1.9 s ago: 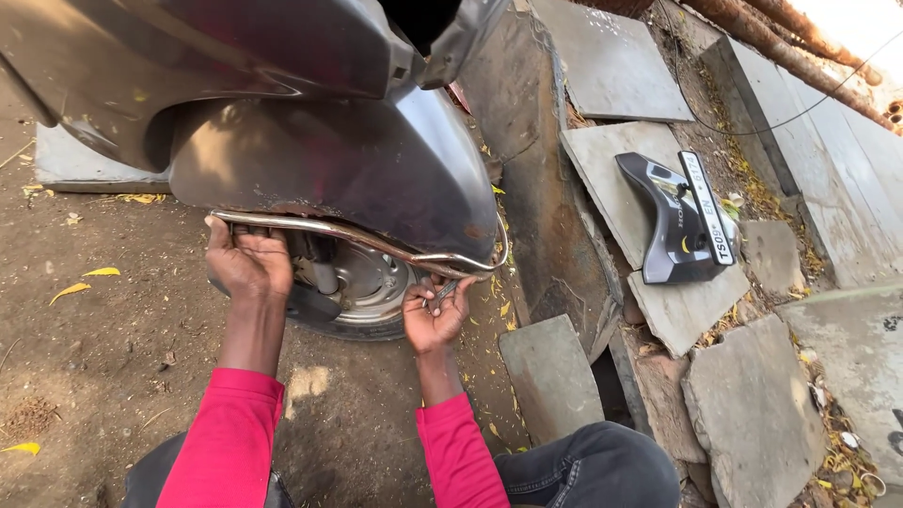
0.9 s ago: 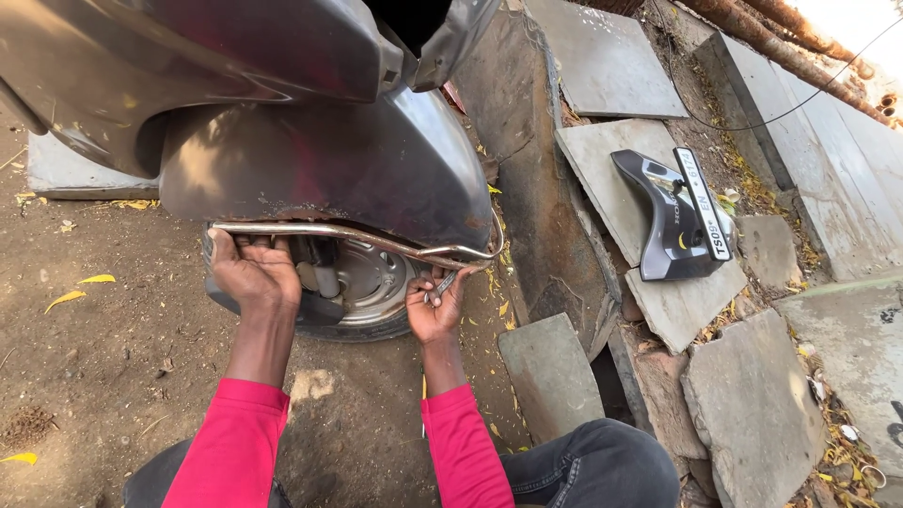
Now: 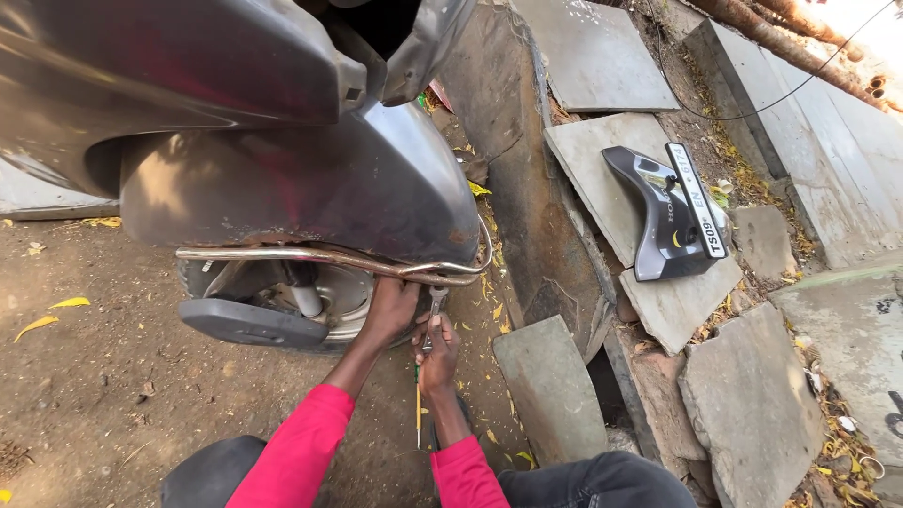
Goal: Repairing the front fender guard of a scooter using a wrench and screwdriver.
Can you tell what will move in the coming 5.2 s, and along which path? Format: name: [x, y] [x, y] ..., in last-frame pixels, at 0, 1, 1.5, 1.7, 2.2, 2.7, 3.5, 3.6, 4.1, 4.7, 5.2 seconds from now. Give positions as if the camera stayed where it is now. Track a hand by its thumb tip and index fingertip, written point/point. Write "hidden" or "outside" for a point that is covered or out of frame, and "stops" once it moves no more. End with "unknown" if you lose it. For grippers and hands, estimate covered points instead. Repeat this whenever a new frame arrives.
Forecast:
steel open-ended wrench: [433, 313] [415, 297] [406, 303] hidden hidden hidden hidden hidden hidden hidden hidden
front fender with chrome guard: [346, 258] [345, 258] [342, 259] [354, 263] [350, 262] [352, 266] [392, 281] [390, 283] [394, 279] [386, 295] [363, 279]
left hand: [418, 276]/[420, 270] [415, 269]/[418, 275] [416, 271]/[416, 284] [420, 270]/[418, 284] [417, 273]/[415, 291] [418, 283]/[414, 285] [356, 263]/[373, 286] [356, 264]/[373, 287] [362, 260]/[380, 286] [354, 269]/[373, 296] [332, 269]/[358, 293]
right hand: [436, 317]/[425, 319] [424, 283]/[416, 291] [420, 282]/[403, 275] [426, 282]/[413, 292] [431, 284]/[413, 296] [383, 292]/[372, 299] [421, 302]/[407, 307] [443, 306]/[430, 311] [490, 309]/[480, 318] [434, 270]/[427, 285] [373, 267]/[365, 286]

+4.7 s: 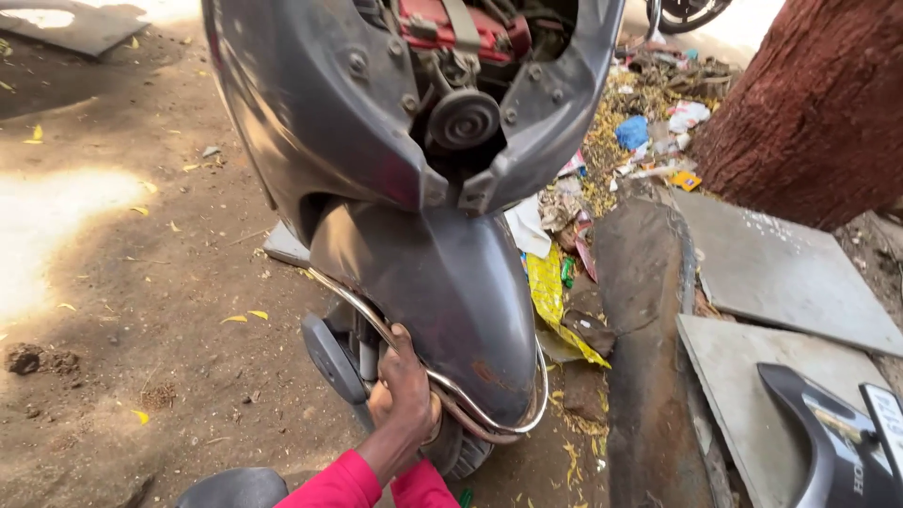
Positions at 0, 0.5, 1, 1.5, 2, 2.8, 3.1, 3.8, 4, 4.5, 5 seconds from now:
steel open-ended wrench: hidden hidden hidden [409, 393] [337, 333] [322, 320] [319, 316] [329, 312] [340, 311] stops
front fender with chrome guard: [416, 364] [403, 341] [412, 351] [409, 348] [398, 346] [381, 327] [383, 325] [385, 317] [392, 317] [403, 320] [418, 331]
left hand: [398, 328]/[407, 362] [383, 321]/[395, 352] [306, 278]/[319, 280] [304, 273]/[317, 282] [304, 276]/[315, 284] [297, 276]/[304, 280] [301, 278]/[306, 282] [312, 274]/[316, 279] [316, 272]/[320, 276] [322, 274]/[328, 279] [324, 273]/[321, 278]
right hand: [474, 368]/[461, 378] [426, 344]/[410, 355] [433, 365]/[419, 387] [399, 399]/[385, 411] [335, 353]/[335, 343] [317, 323]/[322, 309] [313, 327]/[316, 312] [325, 321]/[330, 308] [337, 319]/[342, 317] [336, 322]/[346, 312] [337, 318]/[343, 301]

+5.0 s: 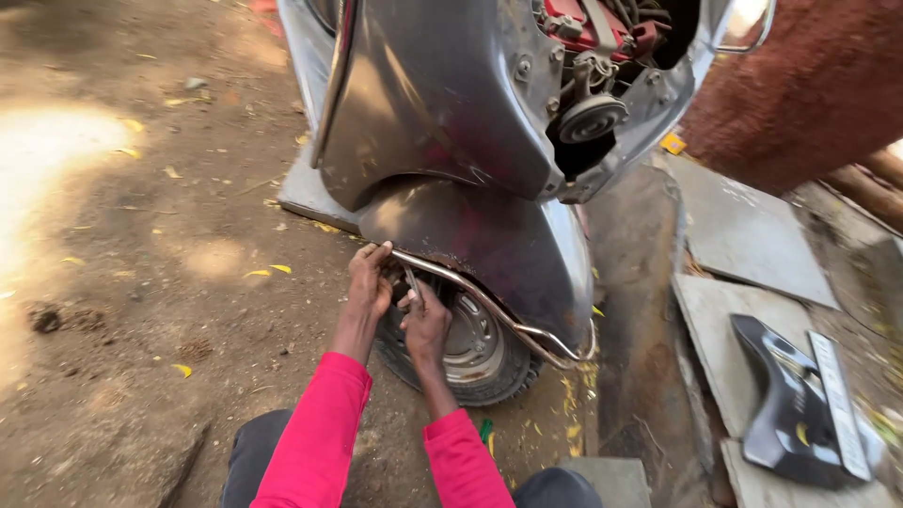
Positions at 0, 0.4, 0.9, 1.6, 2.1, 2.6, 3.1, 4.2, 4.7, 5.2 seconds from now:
steel open-ended wrench: [412, 285] [420, 287] [427, 289] [422, 284] [415, 288] [406, 288] [395, 286] [420, 307] [431, 294] [432, 293]
left hand: [387, 242]/[384, 248] [391, 241]/[392, 244] [391, 245]/[392, 252] [386, 243]/[389, 249] [384, 245]/[385, 244] [381, 248]/[384, 250] [379, 250]/[385, 255] [392, 280]/[393, 265] [389, 253]/[399, 259] [395, 250]/[405, 257]
right hand: [411, 289]/[413, 272] [420, 296]/[423, 280] [428, 298]/[424, 281] [425, 290]/[420, 275] [415, 298]/[416, 281] [400, 293]/[406, 278] [388, 296]/[400, 280] [430, 332]/[427, 313] [437, 312]/[438, 296] [437, 311]/[440, 295]

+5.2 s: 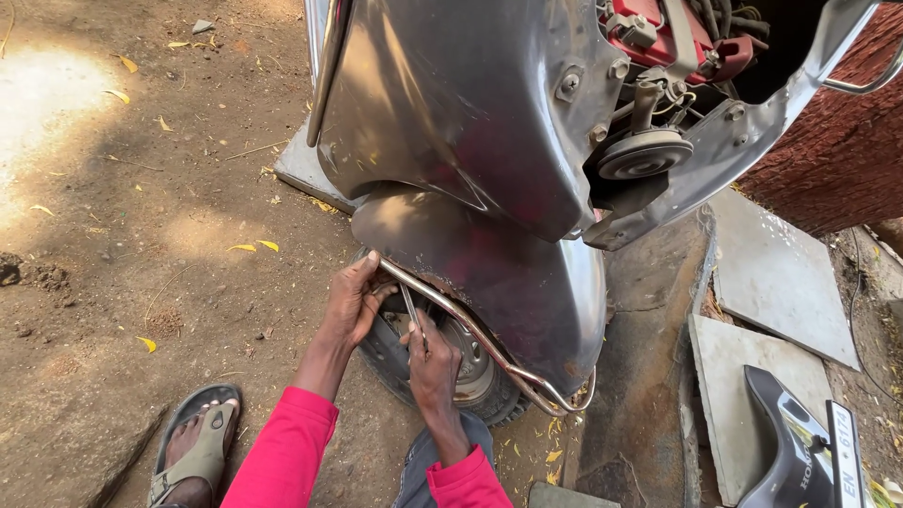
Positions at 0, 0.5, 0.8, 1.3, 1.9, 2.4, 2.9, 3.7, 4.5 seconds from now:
steel open-ended wrench: [411, 308] [401, 300] [384, 296] [371, 298] hidden hidden [388, 317] [439, 329] [409, 319]
front fender with chrome guard: [476, 326] [474, 325] [469, 326] [468, 327] [466, 317] [468, 317] [462, 304] [477, 306] [476, 323]
left hand: [374, 256]/[384, 265] [374, 259]/[386, 261] [371, 257]/[376, 263] [365, 267]/[371, 281] [368, 259]/[364, 252] [362, 255]/[350, 242] [359, 251]/[368, 239] [400, 243]/[409, 243] [387, 257]/[388, 246]
right hand: [412, 328]/[420, 310] [401, 323]/[406, 304] [383, 314]/[391, 293] [366, 299]/[369, 286] [352, 272]/[350, 267] [354, 258]/[334, 255] [387, 351]/[374, 342] [447, 356]/[436, 356] [413, 340]/[400, 340]

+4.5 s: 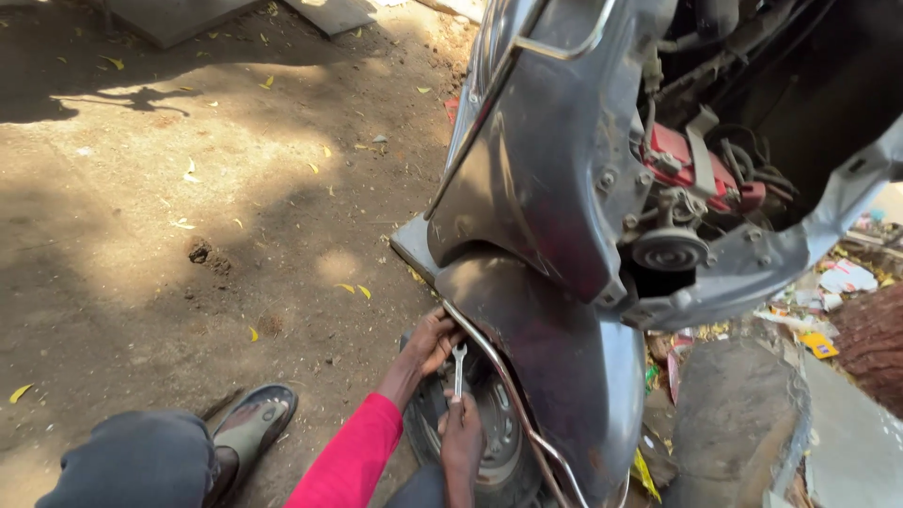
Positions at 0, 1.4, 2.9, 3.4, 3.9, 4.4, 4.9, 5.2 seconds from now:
steel open-ended wrench: [459, 374] hidden [475, 367] [478, 357] [480, 356] [477, 355] [477, 364] [471, 353]
front fender with chrome guard: [516, 399] [520, 367] [514, 383] [513, 385] [510, 389] [510, 388] [508, 393] [510, 386]
left hand: [456, 315]/[460, 306] [473, 316]/[478, 312] [459, 322]/[467, 318] [465, 324]/[468, 322] [464, 327]/[468, 326] [464, 330]/[468, 328] [463, 333]/[467, 332] [462, 327]/[467, 322]
right hand: [456, 394]/[445, 391] [487, 343]/[494, 343] [470, 382]/[479, 378] [480, 363]/[488, 362] [482, 358]/[490, 357] [477, 360]/[487, 358] [478, 359]/[484, 360] [469, 353]/[476, 354]

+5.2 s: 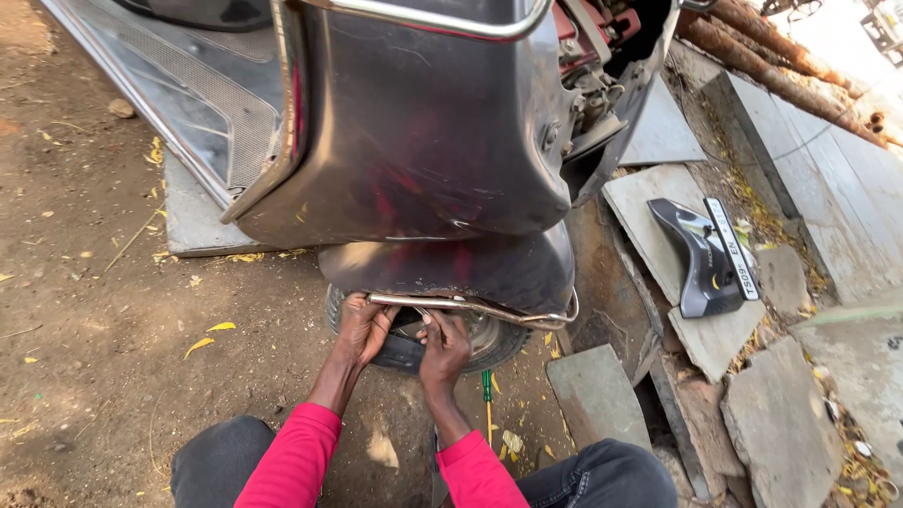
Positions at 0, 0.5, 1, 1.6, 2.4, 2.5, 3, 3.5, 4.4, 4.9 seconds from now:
steel open-ended wrench: [423, 315] [385, 314] [406, 318] [432, 322] [444, 319] [444, 319] [444, 319] [452, 321] [415, 318] hidden
front fender with chrome guard: [473, 305] [476, 305] [475, 306] [475, 307] [482, 308] [481, 308] [485, 309] [487, 311] [488, 308] [495, 310]
left hand: [386, 297]/[387, 290] [373, 292]/[371, 284] [360, 299]/[365, 295] [386, 298]/[389, 289] [393, 300]/[399, 294] [392, 297]/[398, 294] [394, 299]/[400, 293] [399, 303]/[408, 298] [390, 299]/[394, 293] [341, 273]/[336, 255]
right hand: [425, 318]/[426, 310] [386, 314]/[383, 315] [367, 293]/[367, 295] [443, 331]/[438, 321] [452, 323]/[451, 312] [450, 322]/[453, 312] [450, 322]/[449, 314] [453, 318]/[451, 317] [418, 326]/[420, 311] [361, 295]/[356, 297]

